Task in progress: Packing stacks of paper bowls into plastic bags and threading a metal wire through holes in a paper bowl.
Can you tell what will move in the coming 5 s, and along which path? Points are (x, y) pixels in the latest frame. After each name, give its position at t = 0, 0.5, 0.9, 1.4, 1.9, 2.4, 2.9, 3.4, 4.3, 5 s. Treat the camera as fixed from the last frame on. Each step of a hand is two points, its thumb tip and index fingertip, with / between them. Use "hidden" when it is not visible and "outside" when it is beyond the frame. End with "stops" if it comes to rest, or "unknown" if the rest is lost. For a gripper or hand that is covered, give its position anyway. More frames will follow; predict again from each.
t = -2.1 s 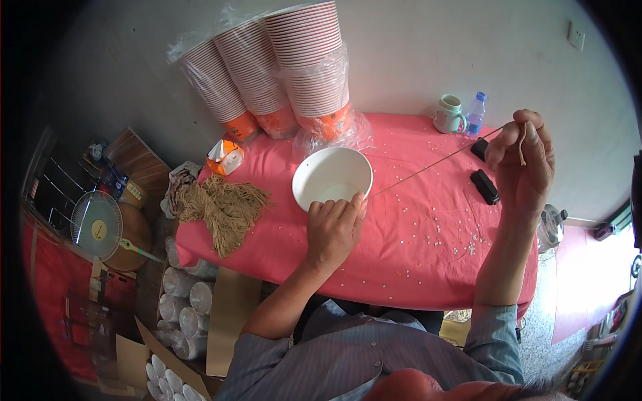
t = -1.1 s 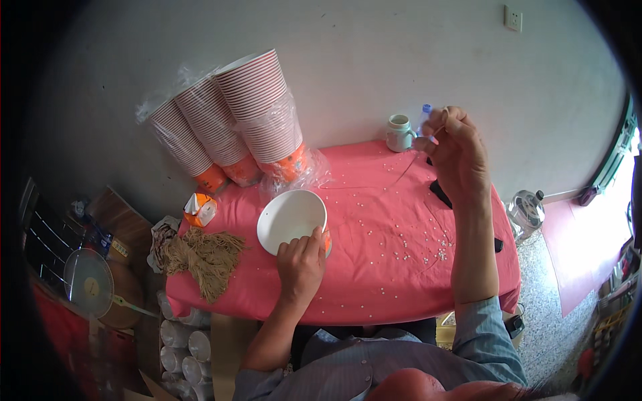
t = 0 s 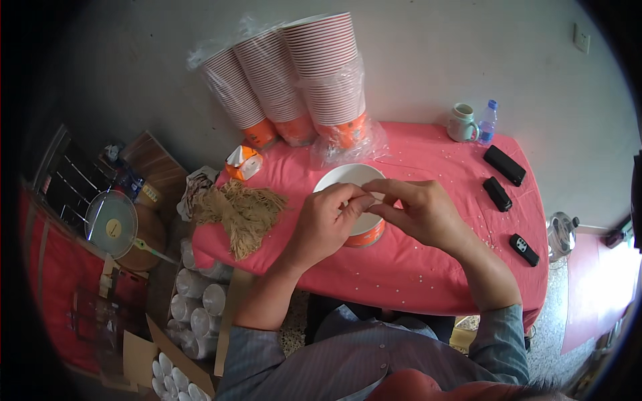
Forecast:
orange paper bowl with white inside: (351, 204) (351, 204) (377, 209) (389, 195) (391, 197) (391, 195) (393, 196) (396, 193) (396, 165) (396, 200)
thin tan string: (375, 200) (378, 189) (371, 200) (365, 208) (361, 212) (361, 212) (362, 212) (363, 211) (388, 183) (363, 219)
left hand: (369, 199)/(366, 199) (316, 174)/(314, 176) (340, 205)/(347, 202) (348, 210)/(349, 209) (348, 214)/(349, 215) (349, 213)/(350, 215) (352, 213)/(352, 216) (356, 209)/(356, 214) (374, 198)/(375, 185) (353, 220)/(356, 209)
right hand: (377, 208)/(371, 191) (383, 192)/(382, 187) (378, 204)/(376, 197) (374, 211)/(376, 207) (369, 215)/(372, 214) (367, 215)/(371, 215) (368, 215)/(371, 214) (370, 213)/(375, 213) (395, 192)/(393, 187) (370, 224)/(362, 214)

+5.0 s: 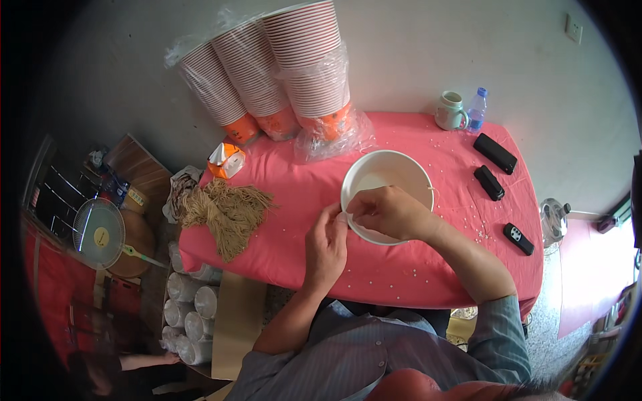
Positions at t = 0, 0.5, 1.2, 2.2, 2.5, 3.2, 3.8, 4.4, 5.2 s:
orange paper bowl with white inside: (387, 193) (359, 199) (343, 189) (352, 188) stops
thin tan string: (353, 215) (382, 221) (365, 211) (396, 177) (387, 173) (355, 202) (345, 220) stops
left hand: (342, 216)/(345, 204) (317, 208)/(313, 208) (303, 190)/(304, 190) (395, 194)/(397, 185) (356, 201)/(361, 198) (349, 212)/(349, 197) (345, 228)/(346, 224) (342, 234)/(341, 232) (341, 228)/(338, 223)
right hand: (361, 219)/(352, 209) (399, 177)/(398, 167) (380, 208)/(374, 203) (407, 168)/(397, 166) (419, 150)/(411, 153) (353, 228)/(343, 201) (357, 220)/(351, 217) (359, 223)/(353, 220) (355, 226)/(351, 220)

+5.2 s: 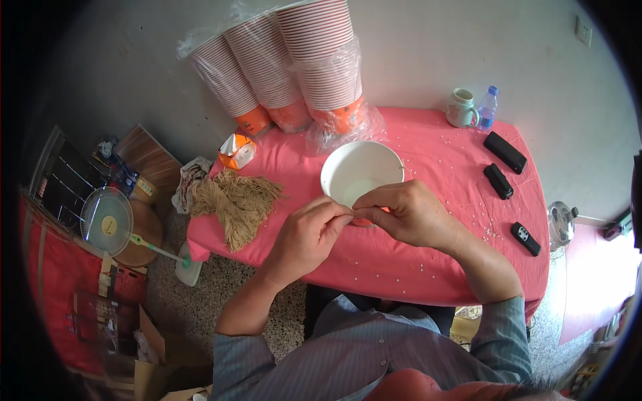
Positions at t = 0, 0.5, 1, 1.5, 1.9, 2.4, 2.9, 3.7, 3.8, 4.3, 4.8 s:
orange paper bowl with white inside: (362, 179) (362, 179) (362, 179) (362, 179) (368, 181) (368, 180) (368, 180) (369, 192) stops
thin tan string: (353, 213) (348, 211) (348, 206) (342, 181) (337, 183) (336, 182) (333, 183) (318, 179) (322, 175) (332, 174) (338, 163)
left hand: (350, 219)/(347, 213) (341, 217)/(340, 217) (328, 213)/(333, 207) (324, 190)/(331, 179) (328, 190)/(330, 176) (329, 190)/(329, 174) (328, 191)/(330, 176) (306, 180)/(305, 176) (309, 170)/(309, 165) (329, 174)/(338, 172) (330, 171)/(335, 177)
right hand: (365, 217)/(361, 210) (362, 214)/(357, 209) (363, 208)/(359, 206) (354, 178)/(353, 177) (349, 180)/(348, 182) (346, 180)/(348, 184) (342, 181)/(344, 187) (344, 181)/(340, 178) (335, 177)/(330, 174) (326, 167)/(331, 178) (357, 170)/(347, 158)

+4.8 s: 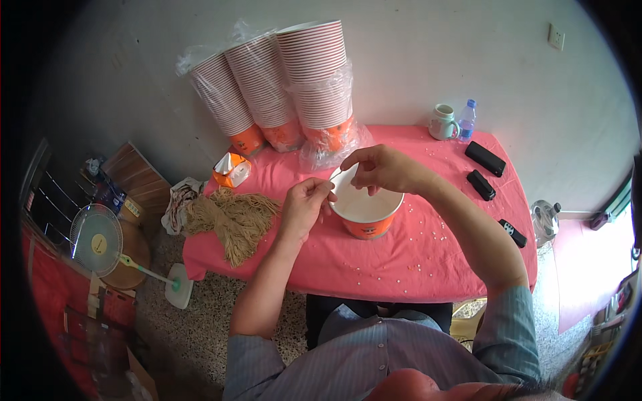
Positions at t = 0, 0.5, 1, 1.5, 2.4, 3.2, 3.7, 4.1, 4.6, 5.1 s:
thin tan string: (337, 175) (342, 175) (346, 190) (343, 176) (336, 191) (335, 197) (337, 197) (340, 200) (344, 201) (346, 204)
left hand: (330, 184)/(334, 189) (345, 194)/(347, 199) (340, 189)/(344, 195) (333, 192)/(333, 196) (338, 195)/(340, 197) (338, 198)/(343, 205) (333, 195)/(340, 202) (333, 199)/(338, 207) (338, 204)/(343, 212) (342, 205)/(348, 210)
right hand: (356, 180)/(345, 171) (346, 165)/(336, 159) (357, 195)/(356, 191) (365, 167)/(366, 169) (346, 188)/(341, 186) (342, 189)/(336, 189) (346, 202)/(345, 197) (353, 197)/(351, 195) (352, 195)/(348, 194) (351, 198)/(347, 199)

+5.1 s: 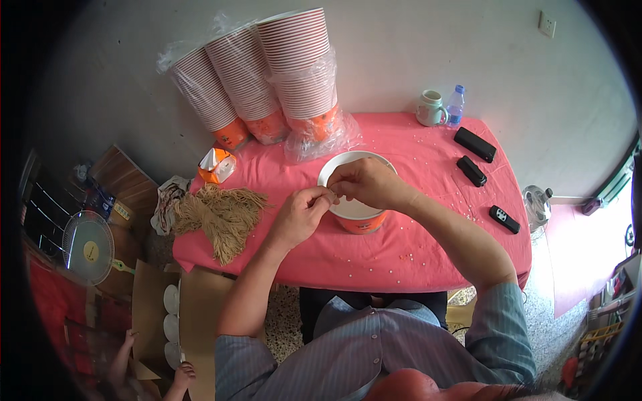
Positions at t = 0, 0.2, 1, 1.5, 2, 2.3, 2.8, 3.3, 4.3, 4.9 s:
orange paper bowl with white inside: (358, 194) (358, 194) (358, 194) (358, 194) (358, 194) (358, 194) (358, 194) (358, 194) (358, 183) (361, 175)
thin tan string: (333, 194) (336, 194) (335, 191) (336, 192) (333, 190) (333, 197) (343, 177) (345, 175) (355, 168) (366, 202)
left hand: (329, 196)/(335, 201) (329, 195)/(335, 200) (329, 194)/(334, 192) (327, 194)/(337, 193) (312, 201)/(321, 201) (307, 195)/(309, 187) (340, 185)/(337, 180) (316, 200)/(314, 198) (326, 195)/(326, 192) (332, 201)/(332, 195)
right hand: (339, 189)/(334, 190) (342, 188)/(337, 189) (344, 188)/(340, 185) (342, 190)/(339, 184) (348, 182)/(340, 175) (354, 178)/(342, 175) (355, 170)/(352, 168) (377, 151)/(376, 144) (390, 139)/(393, 137) (400, 205)/(392, 197)

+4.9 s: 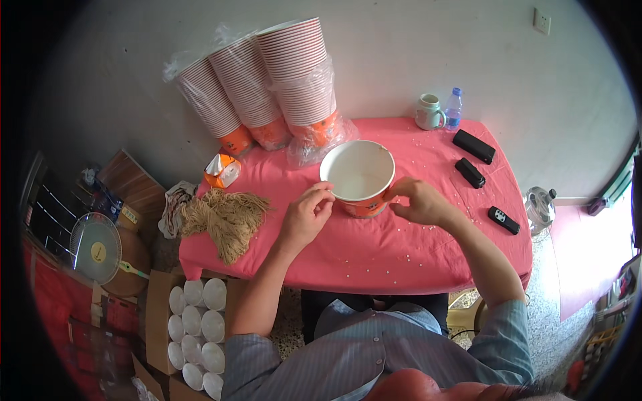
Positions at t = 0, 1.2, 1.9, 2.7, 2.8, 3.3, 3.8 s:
orange paper bowl with white inside: (358, 177) (363, 176) (357, 180) (348, 179) (352, 176) (391, 135) (386, 119)
left hand: (331, 203)/(331, 197) (384, 146)/(389, 138) (361, 144)/(363, 143) (328, 205)/(328, 178) (327, 187)/(327, 167) (345, 160)/(340, 162) (349, 168)/(344, 172)
right hand: (397, 207)/(389, 199) (392, 213)/(383, 205) (394, 208)/(388, 202) (388, 217)/(383, 199) (386, 215)/(384, 194) (412, 136)/(424, 130) (405, 102)/(411, 115)

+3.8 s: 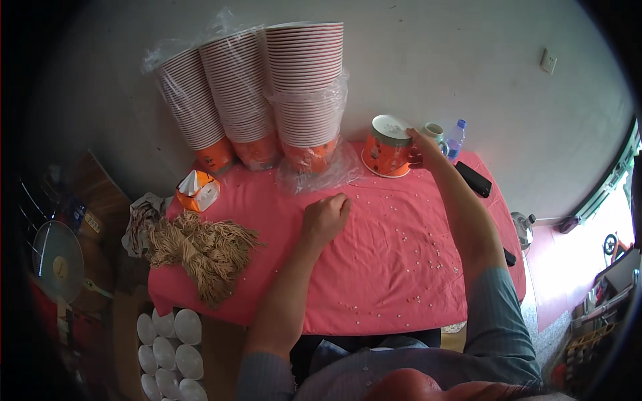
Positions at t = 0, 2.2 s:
right hand: (408, 129)/(410, 143) outside

